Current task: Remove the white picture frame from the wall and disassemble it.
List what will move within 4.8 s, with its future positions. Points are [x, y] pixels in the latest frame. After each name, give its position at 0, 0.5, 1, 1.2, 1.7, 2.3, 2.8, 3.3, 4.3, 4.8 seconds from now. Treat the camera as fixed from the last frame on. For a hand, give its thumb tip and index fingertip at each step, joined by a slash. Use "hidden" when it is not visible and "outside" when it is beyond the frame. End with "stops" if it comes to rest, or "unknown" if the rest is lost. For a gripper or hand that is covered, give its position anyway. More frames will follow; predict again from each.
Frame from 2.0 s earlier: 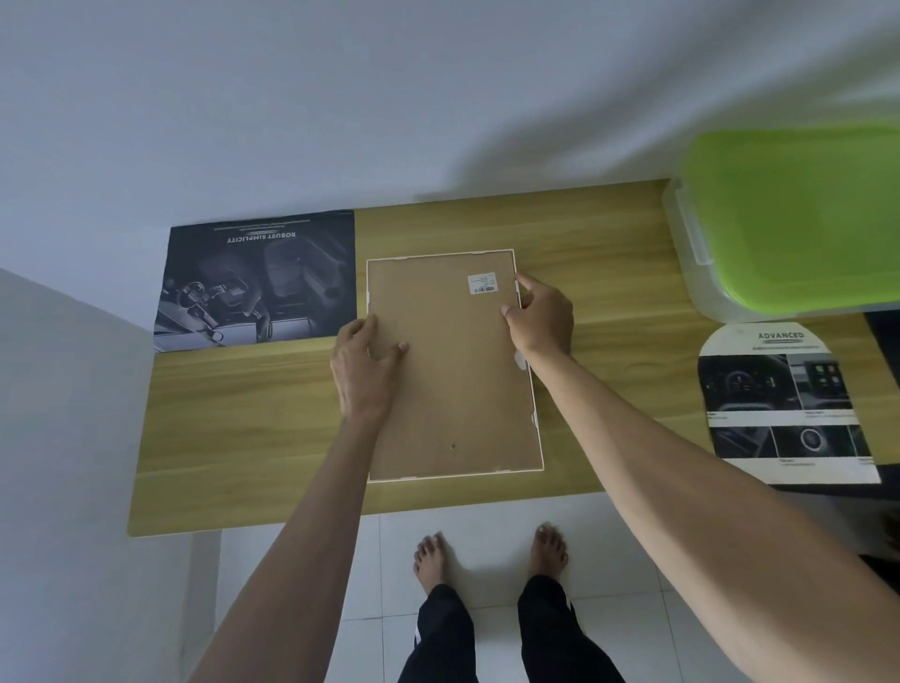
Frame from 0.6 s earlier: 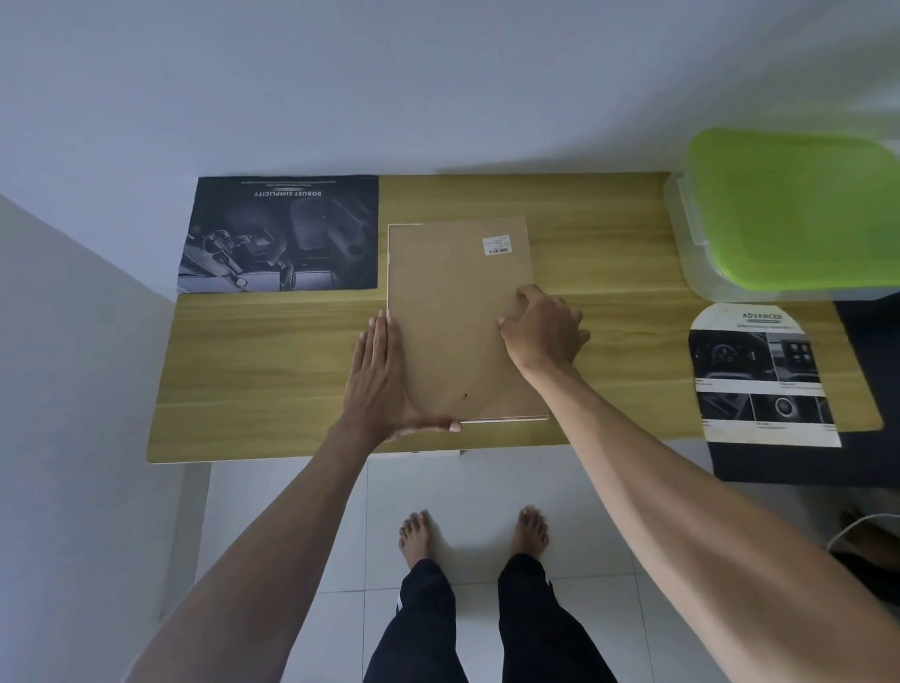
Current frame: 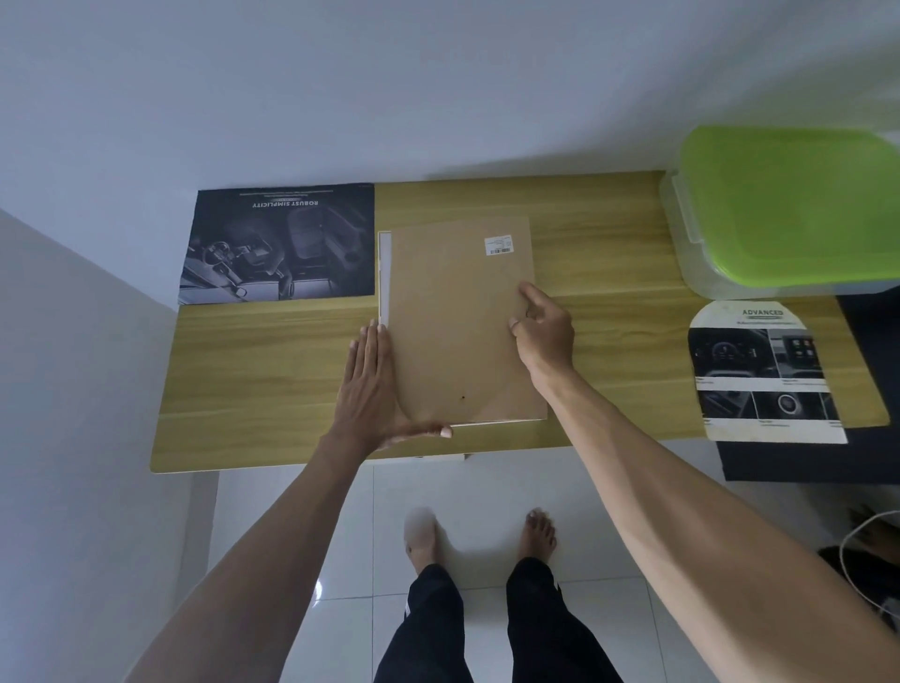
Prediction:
large brown backing board: [465, 320] [511, 295] [608, 316] [605, 324] [605, 324] [616, 331] stops
white paper sheet: [385, 279] [385, 279] [385, 279] [385, 279] [385, 279] [385, 279] [385, 279] [448, 321] [503, 316] [676, 361]
left hand: [453, 430]/[378, 329] [481, 318]/[436, 270] [574, 329]/[540, 285] [579, 341]/[546, 303] [564, 355]/[553, 329] [457, 341]/[398, 306] [448, 356]/[413, 324] [446, 344]/[413, 317] [443, 323]/[427, 280] [557, 344]/[561, 292]
right hand: [516, 328]/[521, 286] [572, 305]/[575, 258] [660, 318]/[670, 284] [662, 328]/[665, 295] [654, 327]/[663, 307] [514, 318]/[518, 291] [491, 343]/[497, 314] [504, 332]/[496, 289] [556, 308]/[559, 272] [689, 332]/[697, 289]

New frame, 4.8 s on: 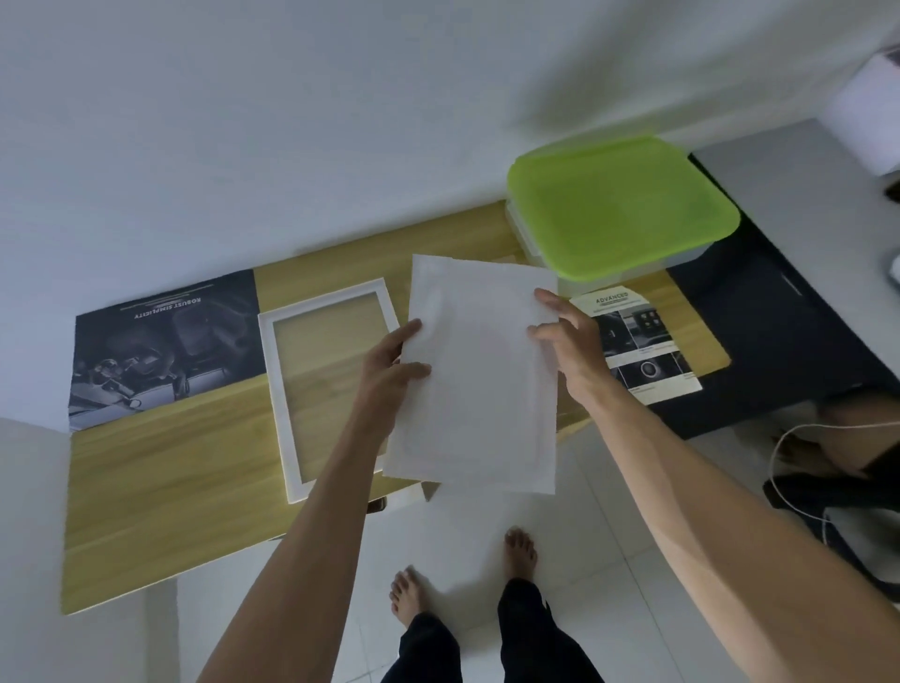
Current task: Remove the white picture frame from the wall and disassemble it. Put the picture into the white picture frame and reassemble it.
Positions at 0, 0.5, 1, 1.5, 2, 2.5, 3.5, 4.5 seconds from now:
white paper sheet: [478, 372] [536, 394] [607, 348] [634, 349] [622, 347] [620, 347] [659, 340] [659, 340]
left hand: [428, 375]/[422, 328] [491, 365]/[518, 319] [528, 352]/[531, 314] [577, 343]/[565, 322] [573, 337]/[555, 319] [565, 331]/[550, 316] [214, 366]/[203, 361] [114, 401]/[80, 393]
right hand: [531, 336]/[532, 297] [613, 305]/[603, 279] [703, 292]/[693, 265] [725, 315]/[715, 292] [713, 312]/[706, 291] [710, 300]/[707, 289] [372, 334]/[358, 322] [206, 367]/[225, 336]

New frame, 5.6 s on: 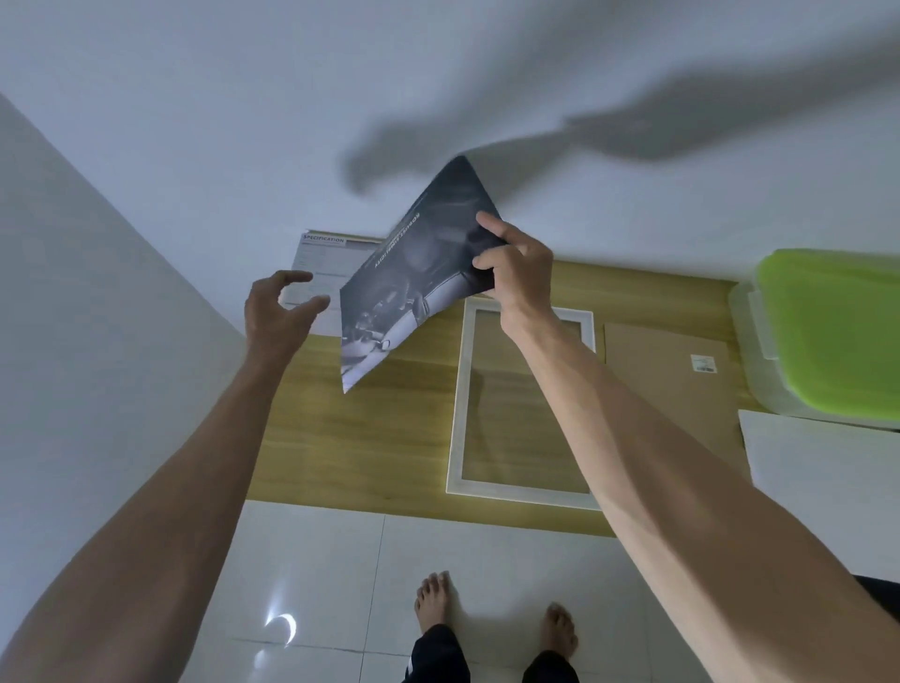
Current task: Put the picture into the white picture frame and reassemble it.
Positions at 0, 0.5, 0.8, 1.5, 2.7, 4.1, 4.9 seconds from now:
large brown backing board: [674, 408] [674, 408] [674, 408] [674, 408] [674, 408] [646, 388] [526, 401]
double-sided car picture: [415, 268] [513, 317] [535, 343] [540, 418] [570, 404] stops
left hand: [325, 299]/[313, 279] [458, 290]/[471, 264] [474, 306]/[485, 265] [493, 384]/[472, 349] [525, 358]/[509, 338] [602, 377]/[582, 336] [484, 394]/[457, 360]
right hand: [480, 270]/[477, 221] [584, 291]/[570, 232] [642, 273]/[651, 245] [585, 408]/[592, 381] [616, 389]/[625, 361] [696, 403]/[712, 370] [567, 408]/[585, 376]

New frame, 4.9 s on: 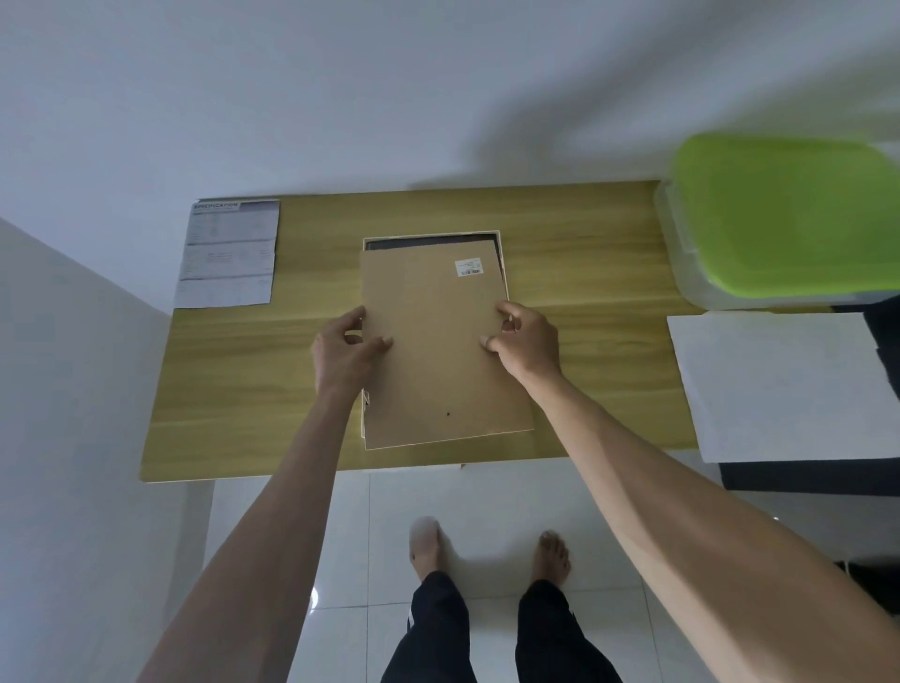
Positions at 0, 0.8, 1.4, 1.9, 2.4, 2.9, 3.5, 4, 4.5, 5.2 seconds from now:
large white picture frame: [439, 331] [439, 331] [439, 331] [443, 323] [442, 322] [448, 327] [457, 293] [488, 186] [454, 233] [513, 130]
large brown backing board: [440, 339] [440, 324] [441, 324] [442, 322] [442, 322] [448, 326] [456, 292] [478, 201] hidden hidden
double-sided car picture: [430, 241] hidden hidden hidden hidden hidden hidden hidden [451, 232] [507, 135]
left hand: [391, 339]/[362, 309] [391, 322]/[370, 292] [410, 376]/[378, 314] [415, 400]/[385, 327] [418, 393]/[383, 328] [423, 388]/[400, 335] [442, 375]/[415, 318] [525, 150]/[499, 99] [387, 236]/[383, 170] [422, 148]/[382, 12]
right hand: [481, 339]/[499, 304] [488, 322]/[500, 294] [479, 379]/[502, 315] [478, 398]/[502, 317] [481, 391]/[505, 317] [484, 389]/[506, 321] [516, 315]/[520, 255] [510, 236]/[552, 136] [533, 219]/[534, 200] [620, 119]/[646, 43]

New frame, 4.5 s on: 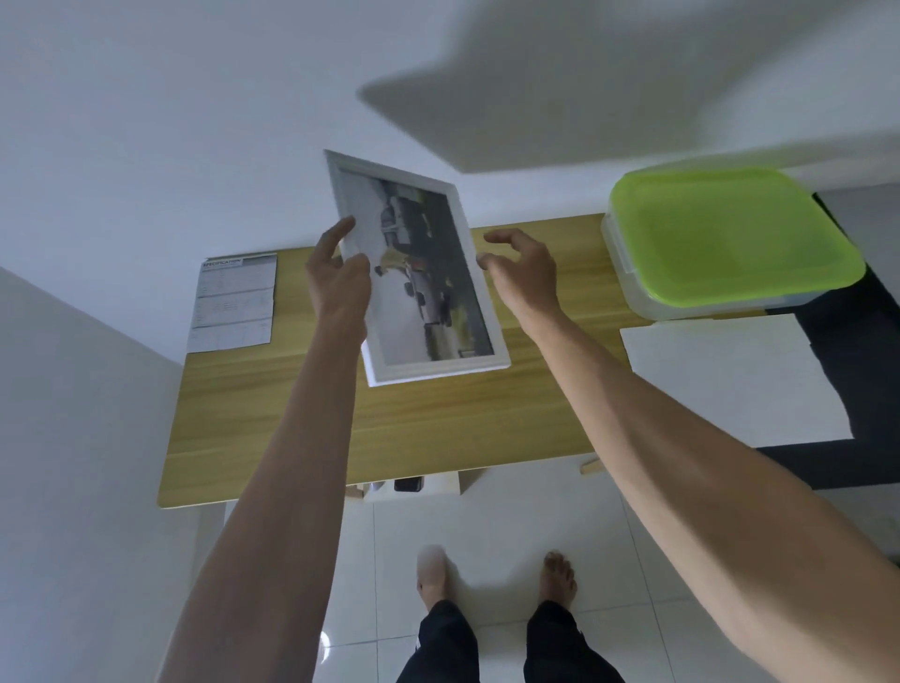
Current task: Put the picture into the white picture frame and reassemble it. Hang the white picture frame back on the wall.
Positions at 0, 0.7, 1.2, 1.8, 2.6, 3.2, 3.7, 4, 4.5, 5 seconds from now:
large white picture frame: [418, 270] [449, 191] outside outside outside outside stops
double-sided car picture: [418, 270] [449, 190] outside outside outside outside stops
left hand: [362, 277]/[357, 225] [380, 210]/[342, 119] outside outside outside outside outside outside unknown
right hand: [481, 255]/[482, 240] [532, 176]/[543, 121] outside outside outside outside outside outside unknown

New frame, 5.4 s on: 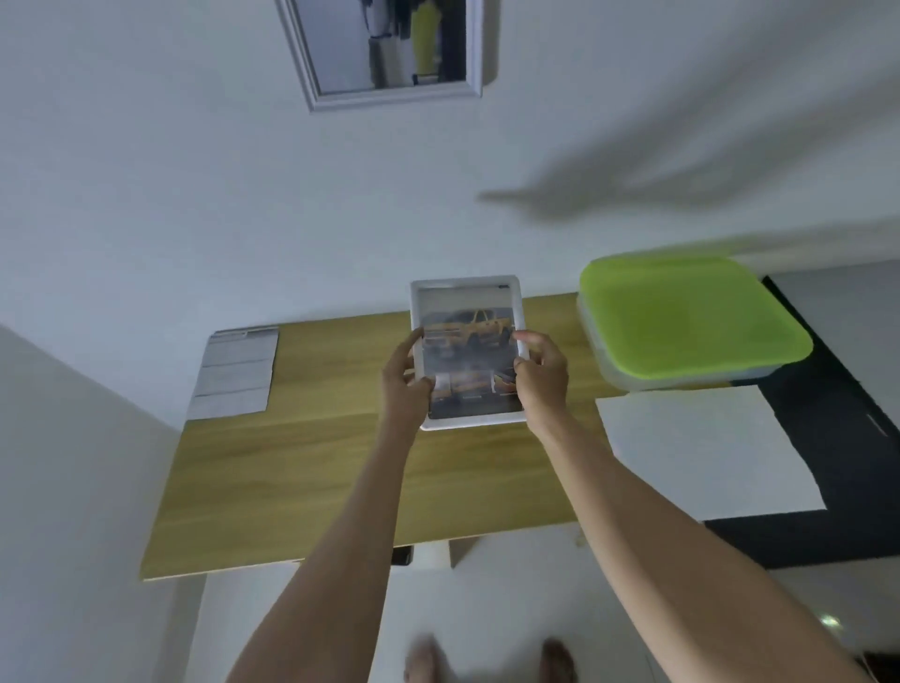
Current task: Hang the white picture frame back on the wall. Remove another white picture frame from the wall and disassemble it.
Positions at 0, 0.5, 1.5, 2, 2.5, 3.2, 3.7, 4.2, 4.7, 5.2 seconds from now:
small white picture frame: [470, 352] [432, 411] [426, 368] [433, 363] [427, 420] [427, 433] [425, 432] stops
small taped brown backing board: hidden hidden hidden [432, 364] [427, 419] [426, 433] [425, 432] stops
left hand: [427, 390]/[426, 334] [405, 442]/[379, 401] [425, 402]/[397, 370] [389, 379]/[380, 360] [401, 430]/[386, 395] [407, 444]/[379, 408] [432, 500]/[378, 414] [432, 497]/[377, 412] [432, 496]/[377, 413] [426, 499]/[370, 413]
right hand: [529, 370]/[509, 335] [490, 425]/[470, 389] [414, 333]/[409, 297] [474, 330]/[468, 286] [459, 400]/[466, 354] [460, 412]/[462, 376] [442, 408]/[462, 378] [443, 399]/[461, 370] [451, 391]/[458, 372] [460, 409]/[456, 374]

